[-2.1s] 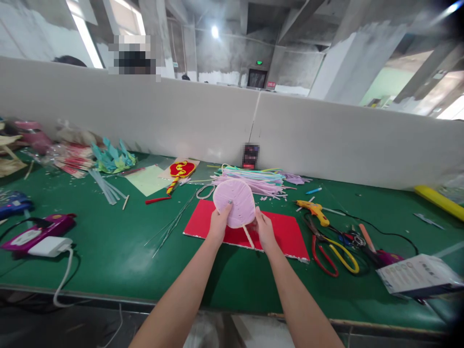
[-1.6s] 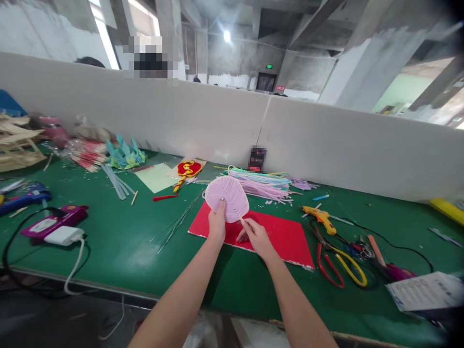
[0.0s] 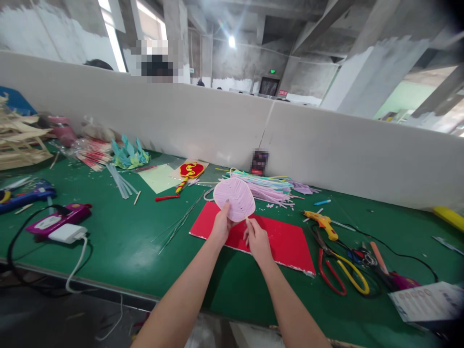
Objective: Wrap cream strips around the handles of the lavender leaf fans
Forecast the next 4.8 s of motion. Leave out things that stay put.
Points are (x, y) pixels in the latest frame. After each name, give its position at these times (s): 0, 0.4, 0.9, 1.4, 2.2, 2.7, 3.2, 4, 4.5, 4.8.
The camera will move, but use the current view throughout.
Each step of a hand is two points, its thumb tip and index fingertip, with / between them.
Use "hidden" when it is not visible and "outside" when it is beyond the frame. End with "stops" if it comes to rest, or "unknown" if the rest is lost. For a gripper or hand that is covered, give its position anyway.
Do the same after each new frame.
lavender leaf fan with cream rim and handle: (234, 199) (231, 201) (232, 200) (263, 220) (260, 223) (254, 223) (247, 228) (239, 233) stops
cream pipe cleaner strip: hidden hidden hidden hidden hidden hidden hidden hidden (278, 164) (285, 151)
left hand: (229, 202)/(234, 201) (226, 202)/(231, 202) (226, 203)/(231, 204) (215, 198)/(234, 196) (218, 199)/(233, 194) unknown
right hand: (249, 223)/(243, 228) (249, 223)/(243, 227) (249, 223)/(243, 228) (287, 228)/(286, 238) (293, 237)/(293, 247) (284, 239)/(287, 250) (267, 230)/(271, 239) (274, 187)/(276, 188) (297, 161)/(299, 163) (317, 148)/(318, 149)

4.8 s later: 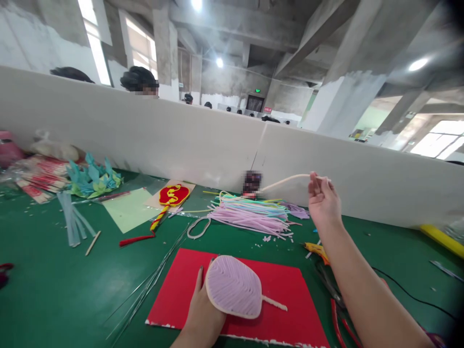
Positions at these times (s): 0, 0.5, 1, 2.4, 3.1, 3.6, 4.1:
lavender leaf fan with cream rim and handle: (234, 287) (235, 284) (235, 280) (236, 279) (238, 286) (229, 255) (233, 259)
cream pipe cleaner strip: (285, 180) (240, 212) outside outside outside outside outside
left hand: (227, 293)/(239, 281) (230, 293)/(238, 275) (223, 288)/(232, 269) (224, 293)/(232, 270) (239, 336)/(237, 274) (231, 265)/(231, 251) (234, 271)/(233, 255)
right hand: (322, 179)/(322, 181) (253, 213)/(241, 214) (286, 301)/(279, 293) (286, 295)/(281, 292) (267, 297)/(261, 296) (265, 286)/(258, 282) (254, 304)/(251, 314)

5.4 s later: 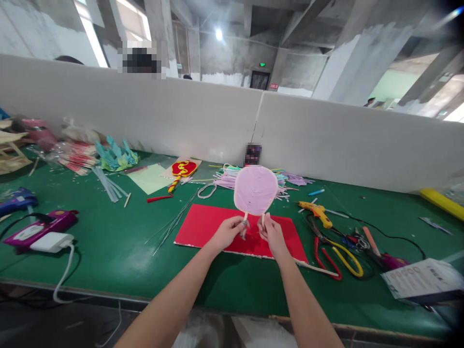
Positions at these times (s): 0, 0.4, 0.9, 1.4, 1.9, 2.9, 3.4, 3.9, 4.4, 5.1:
lavender leaf fan with cream rim and handle: (256, 189) (253, 188) (296, 206) (297, 205) (296, 203) (294, 202) (290, 203) (279, 202) (291, 204) (291, 206)
cream pipe cleaner strip: (302, 263) (293, 252) (297, 252) (294, 238) (294, 237) (292, 238) (291, 233) (287, 231) (258, 268) (253, 279)
left hand: (247, 223)/(247, 229) (247, 222)/(247, 228) (249, 232)/(254, 223) (247, 230)/(245, 231) (240, 222)/(242, 220) (238, 225)/(237, 214) (239, 223)/(238, 224) (242, 219)/(240, 219) (238, 216)/(237, 213) (249, 230)/(252, 235)
right hand: (263, 215)/(260, 228) (252, 219)/(248, 220) (276, 211)/(272, 215) (276, 212)/(271, 216) (272, 212)/(268, 218) (269, 212)/(264, 218) (267, 213)/(263, 218) (258, 218)/(256, 220) (279, 213)/(272, 218) (262, 215)/(259, 218)

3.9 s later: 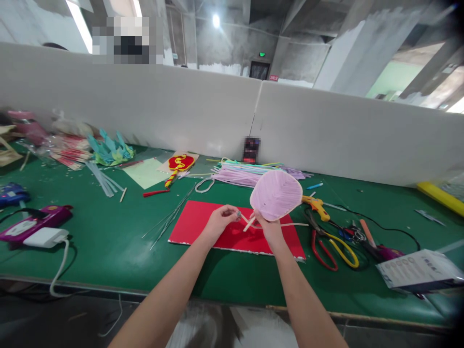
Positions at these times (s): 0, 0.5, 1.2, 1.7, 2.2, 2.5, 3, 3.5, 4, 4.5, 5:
lavender leaf fan with cream rim and handle: (276, 195) (289, 198) (288, 199) (278, 183) (287, 195) (282, 195) (278, 197) (281, 195) (281, 197) (281, 196) (274, 196)
cream pipe cleaner strip: (284, 224) (255, 261) (249, 271) (245, 273) (245, 275) stops
left hand: (239, 213)/(237, 213) (235, 210)/(234, 207) (247, 223)/(249, 229) (245, 225)/(243, 230) (249, 226)/(249, 230) (249, 222)/(250, 230) (250, 224)/(249, 233) stops
right hand: (255, 212)/(253, 214) (276, 207)/(269, 212) (260, 209)/(257, 212) (272, 218)/(254, 211) (265, 209)/(260, 205) (260, 210)/(254, 207) (271, 205)/(258, 210) (268, 207)/(266, 205) (267, 209)/(270, 202) (268, 209)/(270, 201) (264, 212)/(259, 208)

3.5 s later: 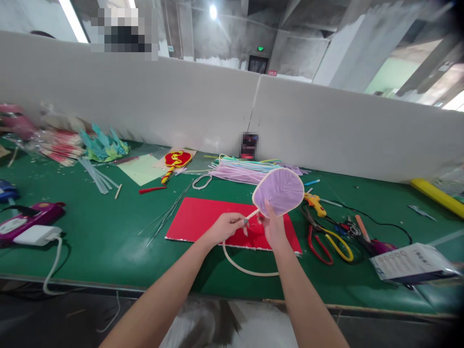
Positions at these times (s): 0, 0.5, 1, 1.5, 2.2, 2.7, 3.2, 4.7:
lavender leaf fan with cream rim and handle: (278, 191) (278, 193) (279, 193) (271, 192) (272, 191) (276, 197) (247, 202) (258, 196)
cream pipe cleaner strip: (243, 271) (243, 272) (243, 271) (242, 272) (242, 271) (250, 264) (253, 258) (262, 246)
left hand: (247, 221)/(247, 230) (247, 223)/(247, 230) (248, 223)/(249, 230) (246, 221)/(246, 231) (246, 219)/(248, 227) (235, 210)/(239, 209) (232, 206)/(233, 197) (236, 207)/(238, 208)
right hand: (266, 203)/(264, 201) (265, 205)/(267, 198) (266, 206)/(267, 197) (261, 208)/(257, 204) (257, 209)/(254, 204) (263, 203)/(261, 203) (243, 222)/(234, 214) (249, 213)/(244, 205)

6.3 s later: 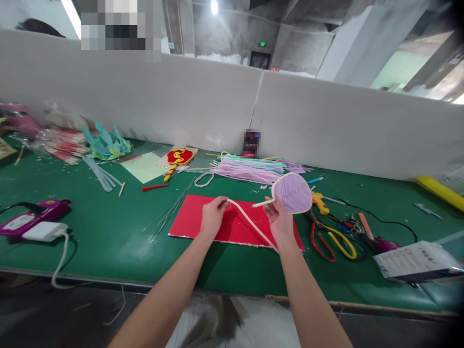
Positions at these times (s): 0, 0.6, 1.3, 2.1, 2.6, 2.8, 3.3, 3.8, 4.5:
lavender leaf fan with cream rim and handle: (292, 193) (289, 193) (283, 196) (276, 189) (275, 187) (268, 181) (266, 179) (268, 179) (270, 181)
cream pipe cleaner strip: (258, 230) (222, 167) (225, 171) (253, 185) (249, 180) (242, 176) (237, 174) (237, 174) (242, 173)
left hand: (230, 203)/(231, 202) (241, 207)/(240, 208) (241, 208)/(239, 208) (246, 216)/(245, 213) (245, 215)/(245, 212) (243, 211)/(242, 207) (241, 209)/(240, 205) (243, 211)/(240, 207) (243, 212)/(242, 209)
right hand: (277, 198)/(273, 197) (270, 199)/(269, 196) (265, 200)/(263, 201) (259, 205)/(256, 201) (257, 207)/(256, 200) (257, 205)/(256, 200) (267, 201)/(263, 204) (265, 202)/(264, 206) (265, 201)/(259, 205)

